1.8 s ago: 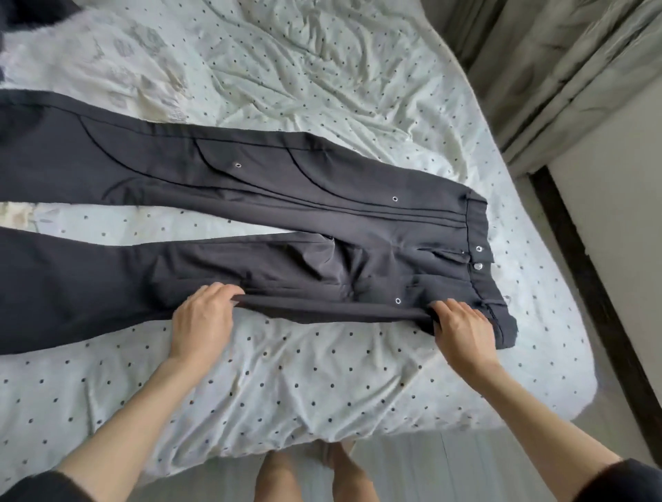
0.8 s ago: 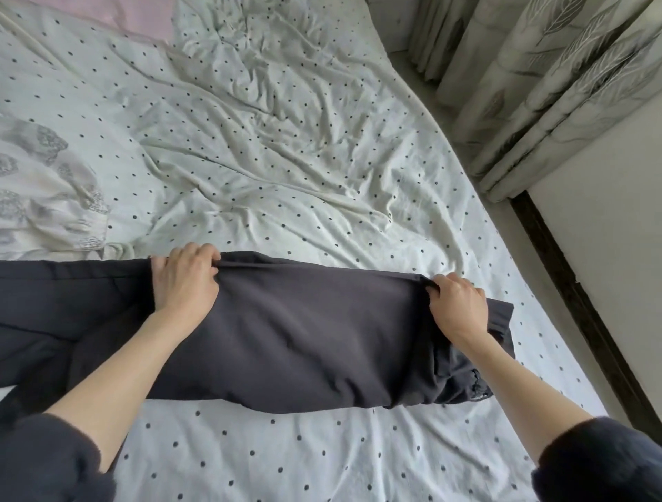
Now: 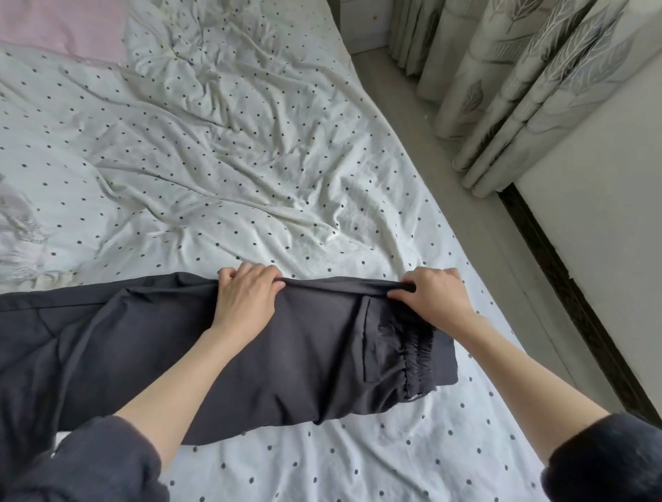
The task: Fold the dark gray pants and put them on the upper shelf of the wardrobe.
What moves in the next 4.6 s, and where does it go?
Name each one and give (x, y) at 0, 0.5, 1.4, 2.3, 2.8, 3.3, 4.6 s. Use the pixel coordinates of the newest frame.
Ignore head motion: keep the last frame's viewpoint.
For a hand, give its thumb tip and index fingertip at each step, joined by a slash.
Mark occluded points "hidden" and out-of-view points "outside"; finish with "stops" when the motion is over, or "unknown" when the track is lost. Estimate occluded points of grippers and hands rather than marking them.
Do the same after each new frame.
dark gray pants: (155, 342) (67, 363) outside outside outside outside (79, 350)
left hand: (278, 280)/(275, 282) (157, 371)/(178, 320) outside outside outside outside outside
right hand: (389, 284)/(404, 288) (264, 365)/(279, 341) outside outside outside outside (3, 353)/(6, 357)

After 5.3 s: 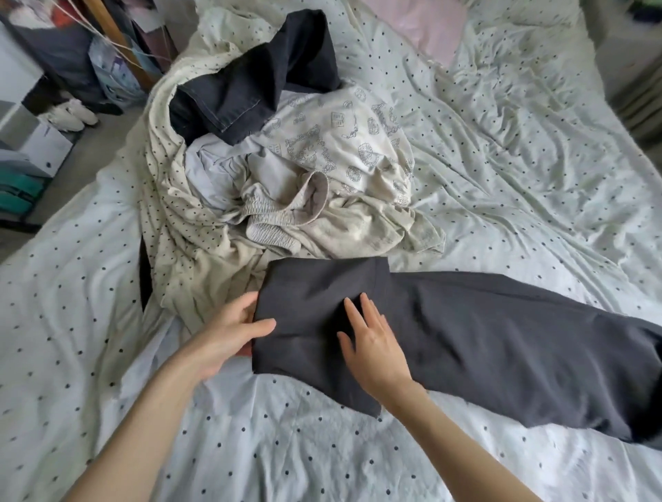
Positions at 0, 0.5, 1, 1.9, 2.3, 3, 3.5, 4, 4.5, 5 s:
dark gray pants: (445, 336) (448, 361) (597, 374) (564, 368) outside (611, 368) (592, 368) (607, 354) outside (620, 389)
left hand: (276, 324)/(280, 301) (288, 355)/(297, 334) (495, 369)/(475, 314) (407, 354)/(396, 340) (568, 351)/(542, 318) (524, 360)/(485, 336) (517, 363)/(481, 335) (552, 346)/(536, 328) outside (614, 418)/(620, 373)
right hand: (341, 326)/(348, 290) (342, 357)/(343, 333) (527, 357)/(498, 355) (473, 395)/(458, 349) (567, 339)/(539, 339) (605, 392)/(590, 365) (613, 353)/(600, 349) (579, 369)/(558, 346) outside (657, 408)/outside

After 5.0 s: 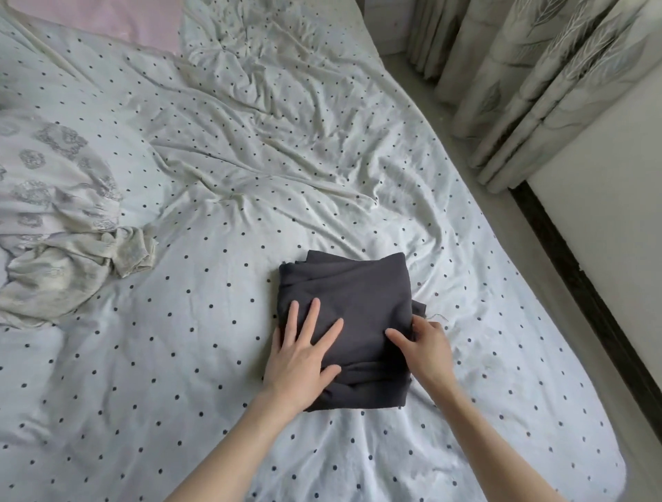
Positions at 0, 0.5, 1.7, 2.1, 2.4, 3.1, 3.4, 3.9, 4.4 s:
dark gray pants: (350, 326) (347, 327) (420, 447) outside hidden hidden hidden hidden hidden
left hand: (341, 360)/(342, 312) (286, 324)/(284, 305) (347, 424)/(354, 406) outside unknown
right hand: (388, 328)/(398, 334) (396, 322)/(416, 318) outside unknown

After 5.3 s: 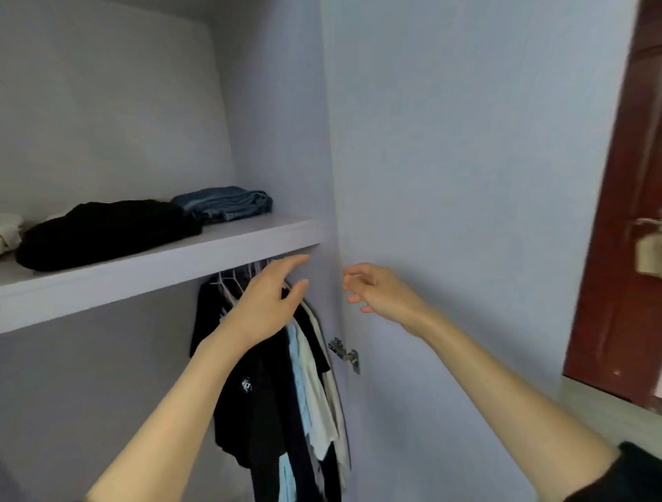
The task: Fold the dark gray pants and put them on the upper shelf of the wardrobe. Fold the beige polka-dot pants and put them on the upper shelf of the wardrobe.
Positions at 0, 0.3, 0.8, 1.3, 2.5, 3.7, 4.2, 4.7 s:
left hand: (306, 277)/(310, 252) (504, 367)/(519, 339) unknown
right hand: (344, 278)/(340, 272) (543, 371)/(522, 371) unknown

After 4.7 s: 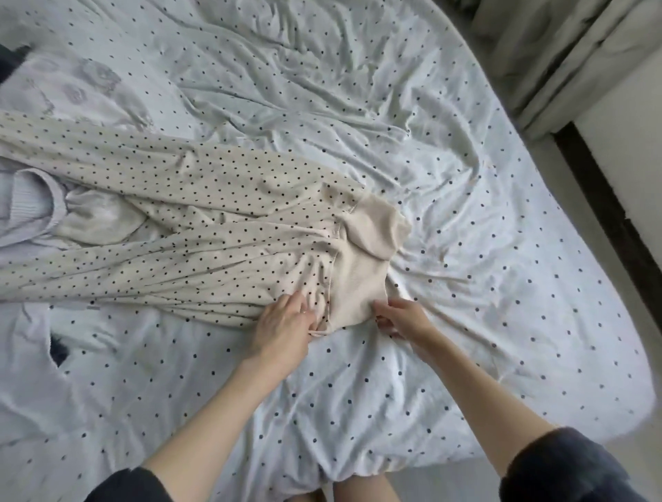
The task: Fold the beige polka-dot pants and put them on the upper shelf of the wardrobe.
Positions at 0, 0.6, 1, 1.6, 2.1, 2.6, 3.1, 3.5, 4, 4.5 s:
beige polka-dot pants: (197, 228) (193, 241) (187, 245) (211, 273) (213, 261) (260, 225) (301, 212) (301, 219) (322, 234) (320, 244)
left hand: (309, 340)/(316, 330) (274, 355)/(284, 333) (264, 360)/(269, 358) (320, 350)/(325, 350) (327, 272)/(329, 241) (398, 261)/(389, 216) (421, 260)/(418, 215) (369, 306)/(382, 257) (380, 331)/(386, 318) (319, 345)/(341, 312)
right hand: (372, 304)/(373, 314) (382, 366)/(392, 370) (371, 357)/(370, 361) (410, 353)/(417, 366) (392, 243)/(394, 248) (480, 183)/(462, 185) (503, 191)/(502, 210) (456, 269)/(467, 283) (554, 299)/(555, 307) (500, 291)/(524, 265)

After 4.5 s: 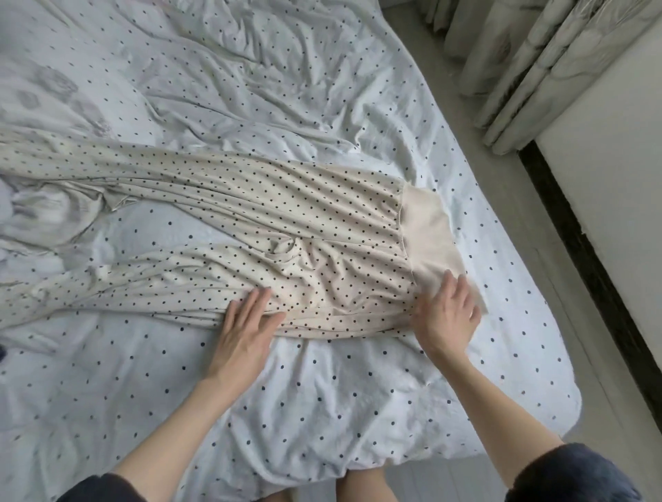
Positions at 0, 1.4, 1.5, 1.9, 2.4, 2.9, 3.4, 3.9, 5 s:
beige polka-dot pants: (259, 248) (125, 214) (123, 211) (156, 266) (78, 280) (75, 284) (25, 270) (73, 279) (124, 280)
left hand: (255, 347)/(278, 314) outside outside (7, 310)/outside outside outside outside outside outside
right hand: (427, 296)/(450, 272) (69, 218)/(79, 216) (71, 210)/(77, 195) (82, 306)/(82, 274) (28, 340)/(51, 338) outside outside outside (126, 366)/(93, 340)

